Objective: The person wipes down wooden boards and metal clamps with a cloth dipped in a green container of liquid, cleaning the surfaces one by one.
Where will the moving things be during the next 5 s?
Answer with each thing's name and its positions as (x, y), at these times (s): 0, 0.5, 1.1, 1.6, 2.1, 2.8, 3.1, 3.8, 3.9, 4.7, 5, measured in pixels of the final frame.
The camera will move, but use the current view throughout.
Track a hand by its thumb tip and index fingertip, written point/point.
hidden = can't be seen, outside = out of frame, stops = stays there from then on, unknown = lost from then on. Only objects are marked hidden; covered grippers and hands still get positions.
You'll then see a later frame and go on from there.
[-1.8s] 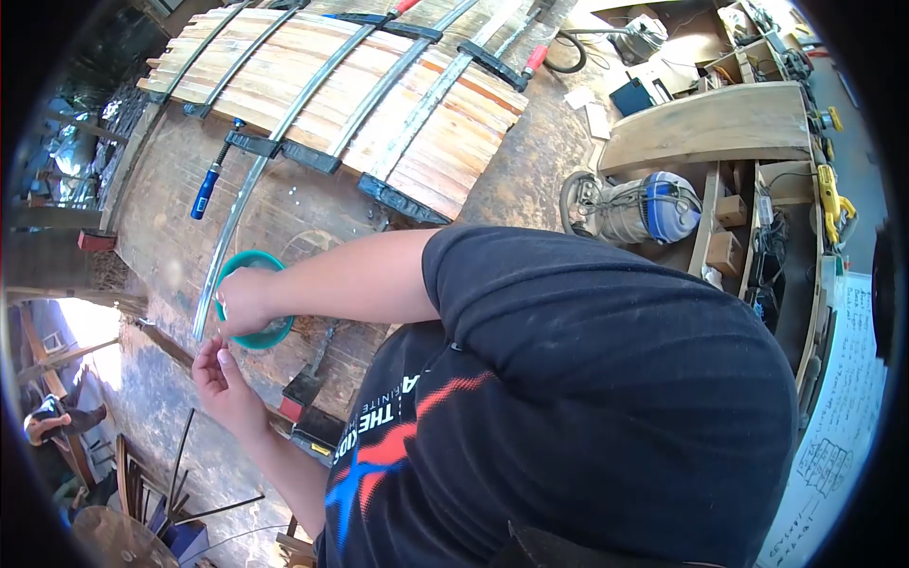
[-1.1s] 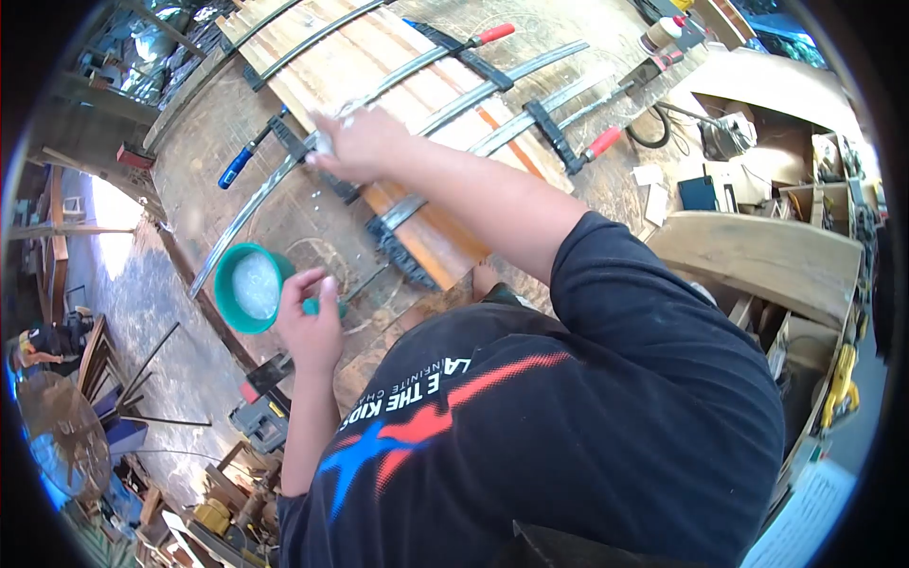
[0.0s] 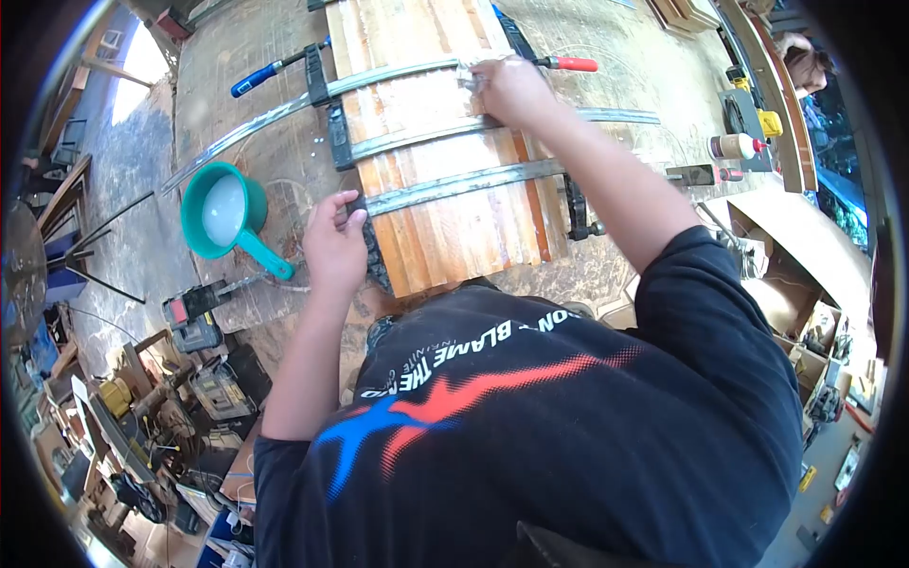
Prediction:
small white cloth: (470, 77) (493, 96) (489, 84) (340, 110) (330, 115) (339, 107) (353, 124) (420, 109) (470, 83) (391, 101) (404, 115)
right hand: (472, 90)/(462, 78) (495, 99)/(482, 90) (488, 98)/(487, 92) (361, 123)/(356, 118) (346, 135)/(342, 130) (352, 117)/(342, 111) (380, 127)/(357, 124) (444, 114)/(424, 105) (487, 97)/(469, 88) (409, 113)/(400, 106) (433, 132)/(417, 122)

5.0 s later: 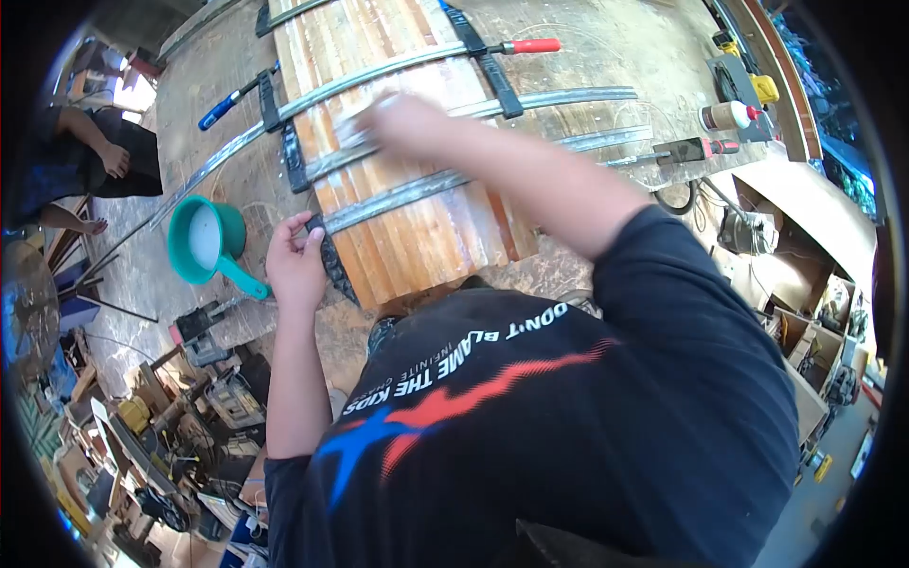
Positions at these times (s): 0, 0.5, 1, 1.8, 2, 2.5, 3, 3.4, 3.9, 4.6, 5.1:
small white cloth: (351, 129) (296, 146) (371, 171) (344, 180) (457, 145) (467, 146) (424, 143) (306, 189) (469, 129) (402, 154) (305, 199)
right hand: (382, 141)/(366, 133) (324, 165)/(302, 156) (381, 184)/(381, 169) (368, 192)/(358, 179) (466, 160)/(466, 141) (477, 156)/(470, 129) (424, 148)/(429, 140) (315, 204)/(317, 196) (485, 134)/(486, 132) (423, 163)/(415, 154) (331, 214)/(315, 207)

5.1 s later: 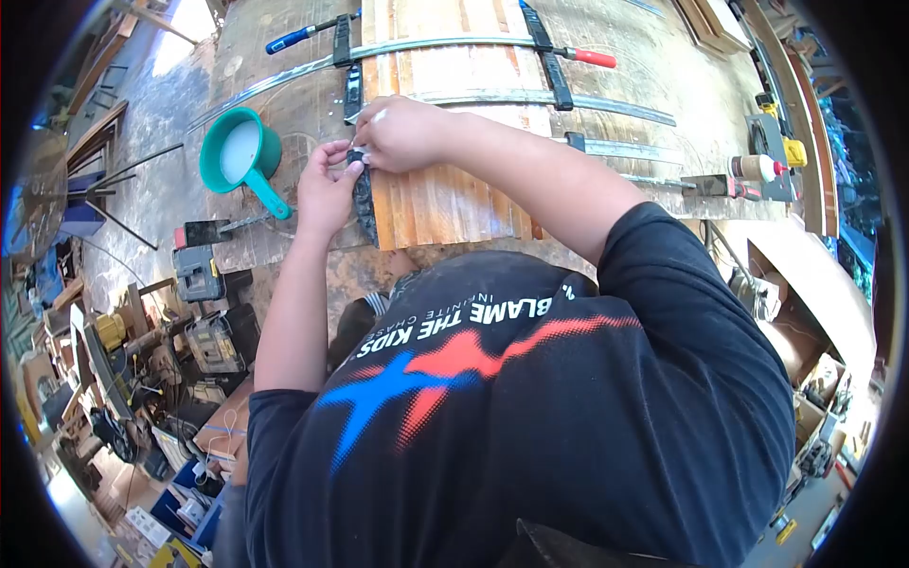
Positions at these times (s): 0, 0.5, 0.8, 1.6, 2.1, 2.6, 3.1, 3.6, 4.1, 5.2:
small white cloth: (358, 128) (373, 132) (430, 121) (462, 49) (506, 46) (500, 65) (488, 47) (519, 49) (403, 56) hidden
left hand: (360, 163)/(347, 143) (360, 166)/(350, 146) (361, 166)/(351, 145) (362, 166)/(353, 146) (297, 178)/(295, 147) (200, 188)/(194, 167) (189, 187)/(183, 168) (208, 181)/(202, 156) (217, 180)/(213, 156) (353, 132)/(351, 138)
right hand: (379, 147)/(364, 138) (391, 145)/(389, 142) (449, 135)/(435, 134) (467, 59)/(472, 50) (492, 64)/(498, 63) (484, 78)/(490, 76) (484, 68)/(487, 60) (514, 64)/(524, 66) (408, 72)/(416, 64) (438, 27)/(425, 23)

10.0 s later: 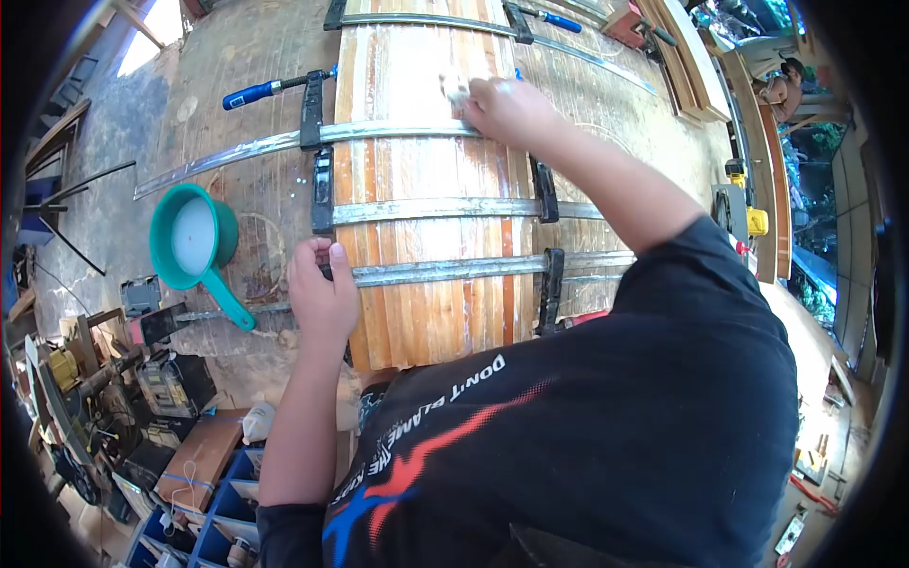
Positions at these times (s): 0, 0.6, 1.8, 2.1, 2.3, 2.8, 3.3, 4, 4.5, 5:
small white cloth: (456, 95) (490, 80) (491, 53) (492, 54) (488, 43) (386, 74) (460, 92) (163, 224) (202, 211) (197, 211)
left hand: (338, 245)/(327, 245) (337, 246)/(327, 246) (334, 244)/(325, 246) (336, 245)/(325, 246) (339, 246)/(327, 247) (349, 250)/(334, 243) (243, 315)/(230, 279) (180, 245)/(173, 218) (201, 223)/(204, 210) (210, 199)/(204, 202)
right hand: (471, 89)/(482, 85) (497, 89)/(506, 80) (497, 63)/(503, 64) (494, 61)/(500, 66) (494, 59)/(500, 60) (389, 99)/(398, 97) (448, 104)/(457, 101) (401, 321)/(419, 268) (561, 402)/(571, 387) (519, 452)/(519, 446)

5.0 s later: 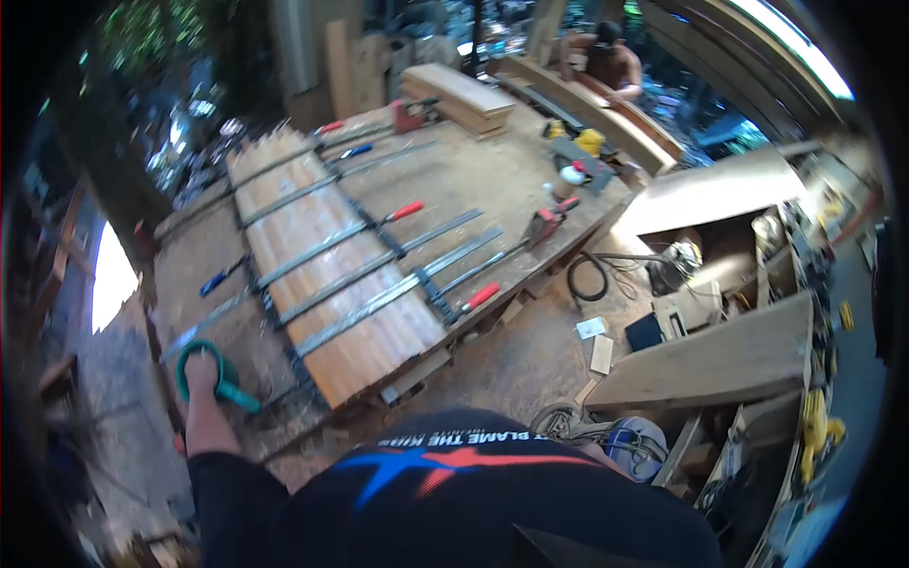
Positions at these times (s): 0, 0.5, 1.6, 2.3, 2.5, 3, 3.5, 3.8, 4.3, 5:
small white cloth: (205, 361) (207, 368) (202, 365) (193, 351) (197, 354) (187, 349) (186, 358) (181, 354) (176, 348) (155, 328)
left hand: (211, 348)/(208, 357) (210, 383)/(207, 378) (198, 366)/(197, 357) (205, 359)/(196, 353) (201, 360)/(200, 355) (198, 351)/(186, 348) (191, 349)/(185, 349) (191, 344)/(188, 338) (184, 335)/(184, 338) (174, 340)/(170, 333)
right hand: (568, 458)/(566, 455) (525, 414)/(526, 413) (512, 412)/(517, 410) (531, 420)/(533, 421) (524, 410)/(526, 410) (525, 412)/(527, 413) (529, 412)/(532, 414) (535, 412)/(536, 415) (533, 425)/(534, 426) (536, 412)/(536, 412)

